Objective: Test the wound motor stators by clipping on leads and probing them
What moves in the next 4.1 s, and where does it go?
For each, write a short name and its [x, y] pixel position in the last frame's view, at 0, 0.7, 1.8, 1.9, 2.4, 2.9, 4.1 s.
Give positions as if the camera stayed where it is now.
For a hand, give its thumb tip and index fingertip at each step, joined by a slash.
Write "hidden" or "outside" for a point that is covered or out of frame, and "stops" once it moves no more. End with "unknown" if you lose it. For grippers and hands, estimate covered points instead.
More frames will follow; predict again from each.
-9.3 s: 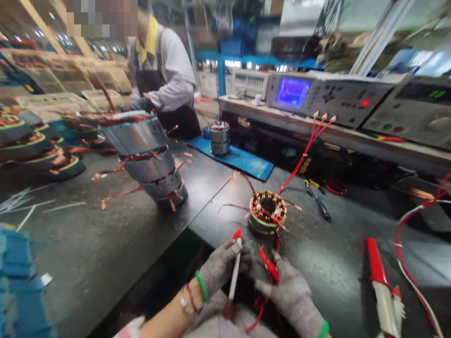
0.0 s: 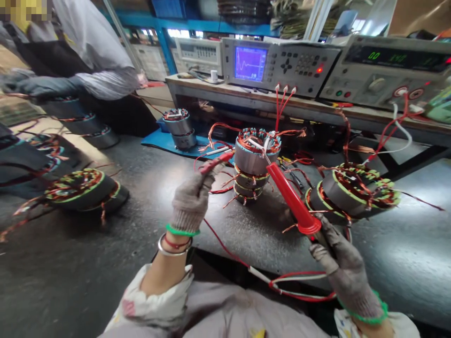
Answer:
large red high-voltage probe: [296, 207] [296, 235] [305, 265] [319, 276] [348, 298] [344, 294] hidden
small red test clip probe: [216, 162] [220, 194] [254, 223] [258, 225] [268, 221] [280, 213] [303, 185]
left hand: [208, 180]/[211, 170] [215, 205]/[216, 197] unknown
right hand: [316, 247]/[323, 222] [313, 265]/[315, 241] [337, 312]/[330, 285] [354, 332]/[352, 301] outside/[386, 321] outside/[382, 318] unknown

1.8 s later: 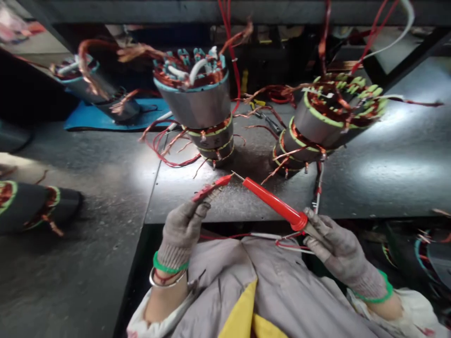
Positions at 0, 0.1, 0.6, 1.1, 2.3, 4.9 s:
large red high-voltage probe: [283, 208] [297, 214] [323, 222] [320, 219] hidden [374, 179]
small red test clip probe: [226, 185] [230, 186] [242, 178] [253, 166] [264, 127] [351, 183]
right hand: [312, 236]/[305, 220] [325, 245]/[324, 227] [342, 251]/[352, 231] [343, 248]/[349, 229] unknown

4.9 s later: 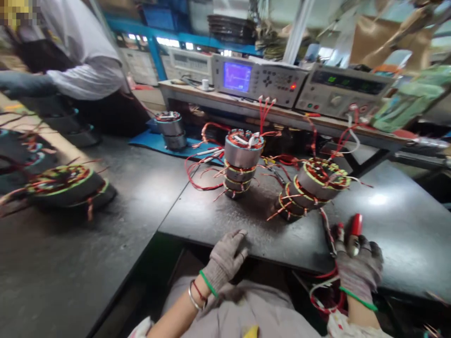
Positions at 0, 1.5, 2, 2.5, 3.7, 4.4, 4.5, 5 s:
large red high-voltage probe: [355, 233] [348, 227] stops
stator stack with blue-rimmed top: [241, 162] [238, 162] [218, 168] [187, 177] stops
red alligator clip with white sleeve: hidden hidden outside [350, 229] [152, 235] [131, 233] [130, 232] [117, 233]
red alligator clip with white sleeve: hidden hidden [309, 12] [366, 225] [187, 250] [167, 231] [168, 237] [165, 249]
red alligator clip with white sleeve: hidden hidden outside [330, 225] [181, 232] [160, 236] [176, 232] [182, 248]
right hand: [329, 240]/[333, 226] [227, 194]/[234, 185] unknown

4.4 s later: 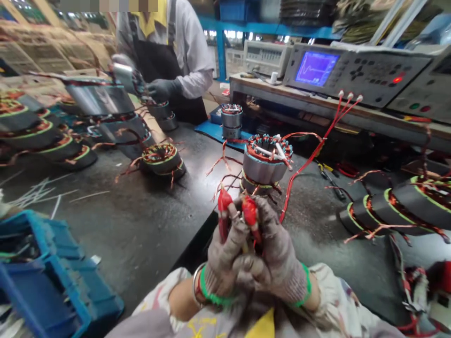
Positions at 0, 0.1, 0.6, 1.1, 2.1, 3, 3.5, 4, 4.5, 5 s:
red alligator clip with white sleeve: [224, 211] [226, 211] [222, 210] [171, 192] hidden [209, 162] [213, 186] [217, 207] [219, 201] [222, 199]
red alligator clip with white sleeve: [248, 218] [249, 224] [247, 233] [281, 186] [273, 173] [273, 173] [273, 173] [274, 176] [276, 220] [265, 204]
red alligator clip with white sleeve: [255, 223] [266, 224] [285, 244] [295, 202] [307, 158] [307, 158] [307, 156] [286, 179] [287, 216] [288, 180]
left hand: [246, 223]/[241, 208] [244, 214]/[240, 201] [234, 223]/[234, 205] [202, 197]/[189, 183] unknown
right hand: [238, 266]/[258, 211] [259, 242]/[271, 210] [280, 263]/[279, 219] [285, 197]/[281, 206] [302, 148]/[299, 147] [301, 148]/[297, 149] [299, 151]/[297, 148] [270, 194]/[284, 179] [272, 222]/[268, 217] [283, 181]/[287, 175]

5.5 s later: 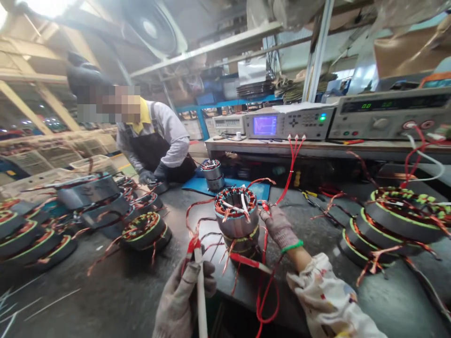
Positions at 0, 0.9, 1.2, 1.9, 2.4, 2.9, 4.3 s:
red alligator clip with white sleeve: [198, 272] [200, 273] [200, 270] [199, 277] [191, 300] [208, 283] [207, 285]
red alligator clip with white sleeve: [248, 262] [248, 262] [248, 262] [248, 262] [248, 262] [247, 287] [253, 270]
red alligator clip with white sleeve: [266, 209] [267, 208] [269, 207] [266, 209] [279, 228] [260, 278] [261, 217]
left hand: [203, 262]/[200, 258] [202, 260]/[201, 257] [203, 260]/[203, 256] [203, 262]/[202, 257] [196, 283]/[199, 278] [208, 275]/[210, 273] [208, 271]/[201, 269]
right hand: [263, 211]/[263, 208] [262, 209]/[263, 206] [263, 208]/[263, 204] [262, 209]/[261, 205] [263, 233]/[265, 228] [248, 297]/[242, 273] [258, 220]/[258, 214]

